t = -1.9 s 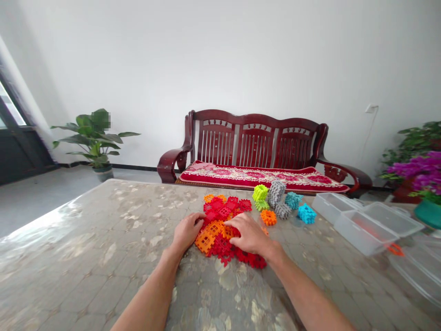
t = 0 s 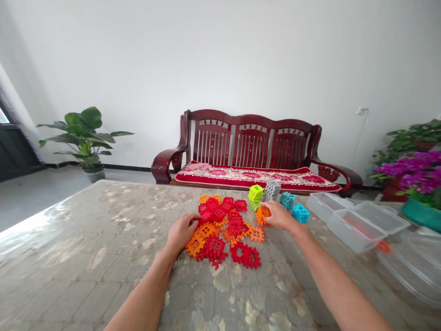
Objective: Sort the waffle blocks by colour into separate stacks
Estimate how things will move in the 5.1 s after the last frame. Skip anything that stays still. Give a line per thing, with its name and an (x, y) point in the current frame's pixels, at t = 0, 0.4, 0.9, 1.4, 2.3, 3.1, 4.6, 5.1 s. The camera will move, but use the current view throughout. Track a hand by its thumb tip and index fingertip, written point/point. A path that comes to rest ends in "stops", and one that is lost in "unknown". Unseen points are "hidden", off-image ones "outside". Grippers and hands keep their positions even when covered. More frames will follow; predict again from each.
orange waffle block: (247, 229) (247, 229) (246, 228) (245, 228) (264, 213) stops
right hand: (267, 218)/(259, 206) (267, 220)/(258, 208) (241, 233)/(225, 228) (248, 235)/(243, 218) (265, 214)/(267, 209) (260, 217)/(268, 207) (242, 222)/(238, 219) (211, 230)/(211, 225)

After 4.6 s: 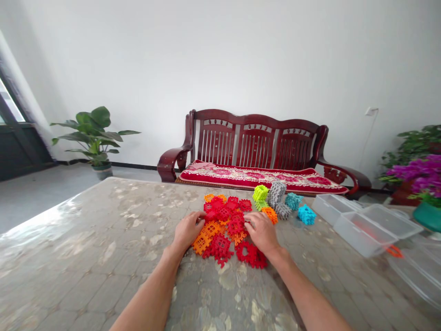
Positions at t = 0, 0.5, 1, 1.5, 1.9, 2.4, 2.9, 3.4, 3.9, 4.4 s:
orange waffle block: (214, 227) (212, 228) (218, 227) (244, 217) (240, 214) (238, 214) (243, 213) (268, 211) stops
right hand: (248, 222)/(243, 218) (216, 228)/(216, 223) (225, 220)/(221, 216) (250, 223)/(246, 214) (244, 220)/(243, 212) (234, 215)/(241, 208) (242, 216)/(242, 205) (272, 214)/(269, 200) (270, 216)/(267, 200) (266, 221)/(263, 199)

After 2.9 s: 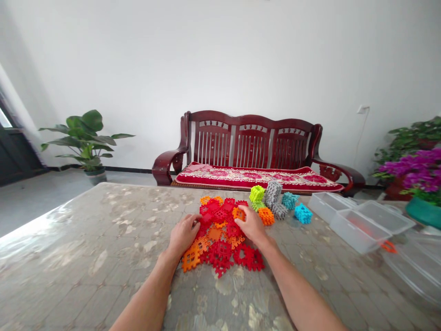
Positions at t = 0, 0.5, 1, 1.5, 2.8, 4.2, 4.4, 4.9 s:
orange waffle block: (239, 214) (265, 212) stops
right hand: (238, 218)/(238, 206) (269, 214)/(265, 200) (267, 216)/(263, 201) (262, 222)/(259, 200) (267, 223)/(256, 206) (266, 218)/(265, 200) (262, 216)/(268, 201) (262, 217)/(269, 202)

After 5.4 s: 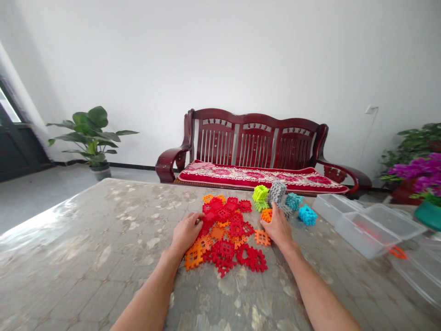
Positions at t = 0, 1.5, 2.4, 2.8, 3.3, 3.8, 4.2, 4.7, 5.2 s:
orange waffle block: (203, 245) (203, 246) (209, 244) (270, 214) (270, 215) (267, 215) (264, 217) (270, 214) (270, 214)
left hand: (200, 223)/(204, 219) (194, 217)/(198, 212) (195, 218)/(200, 214) (196, 219)/(201, 215) (197, 219)/(201, 215) (196, 219)/(202, 216) (196, 219)/(201, 215) (194, 217)/(199, 212) (198, 217)/(202, 213)
right hand: (263, 218)/(272, 202) (215, 251)/(209, 235) (216, 254)/(208, 232) (278, 220)/(271, 202) (277, 223)/(266, 202) (272, 225)/(260, 204) (260, 222)/(251, 209) (197, 261)/(198, 251) (227, 226)/(224, 228)

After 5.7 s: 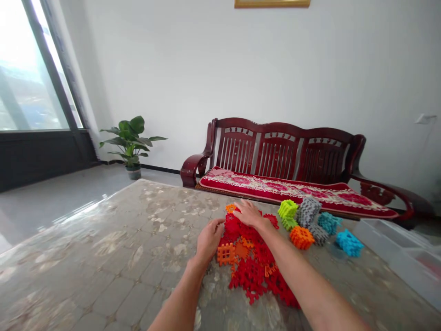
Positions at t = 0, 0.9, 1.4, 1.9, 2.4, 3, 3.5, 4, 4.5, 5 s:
pale orange lattice waffle block: (227, 254) (227, 254) (227, 254) (227, 254) (227, 254) (227, 254) (221, 275) (208, 258) hidden hidden
solid-centred orange waffle block: (243, 213) (239, 220) (246, 221) (263, 236) stops
orange lattice waffle block: (231, 209) (231, 209) (231, 209) (231, 209) (232, 220) (237, 215) (240, 219) (242, 222) stops
bunch of red waffle blocks: (252, 279) (252, 279) (252, 279) (252, 279) (252, 279) (252, 279) (258, 284) (240, 266) (234, 266) (234, 266)
left hand: (220, 225)/(225, 221) (225, 231)/(227, 222) (222, 228)/(223, 229) (218, 226)/(220, 218) (226, 219)/(221, 207) (234, 218)/(231, 218) (261, 296)/(261, 250) (243, 283)/(245, 246) (219, 232)/(217, 222) (218, 235)/(218, 228)
right hand: (234, 213)/(234, 205) (244, 224)/(233, 220) (249, 217)/(242, 218) (281, 245)/(271, 238) (276, 248)/(270, 240) (275, 249)/(268, 245) (286, 248)/(278, 246) (276, 250)/(269, 239) (278, 248)/(271, 241) (276, 246)/(269, 237)

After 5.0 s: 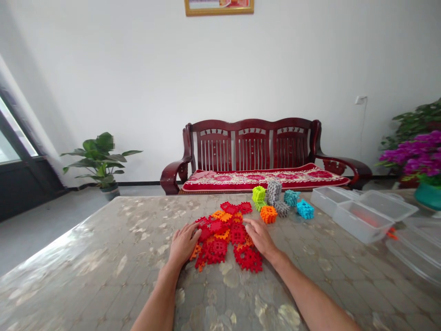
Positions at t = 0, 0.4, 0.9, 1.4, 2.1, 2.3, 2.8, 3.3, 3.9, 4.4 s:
solid-centred orange waffle block: (225, 217) (225, 217) (222, 217) (225, 217) (238, 209) (265, 205) (268, 211) stops
right hand: (248, 226)/(243, 221) (242, 222)/(239, 217) (224, 220)/(229, 212) (232, 221)/(232, 208) (241, 214)/(245, 204) (265, 208)/(271, 200) (270, 212)/(278, 203) (268, 213)/(278, 202) (267, 216)/(278, 203) (240, 213)/(238, 208)

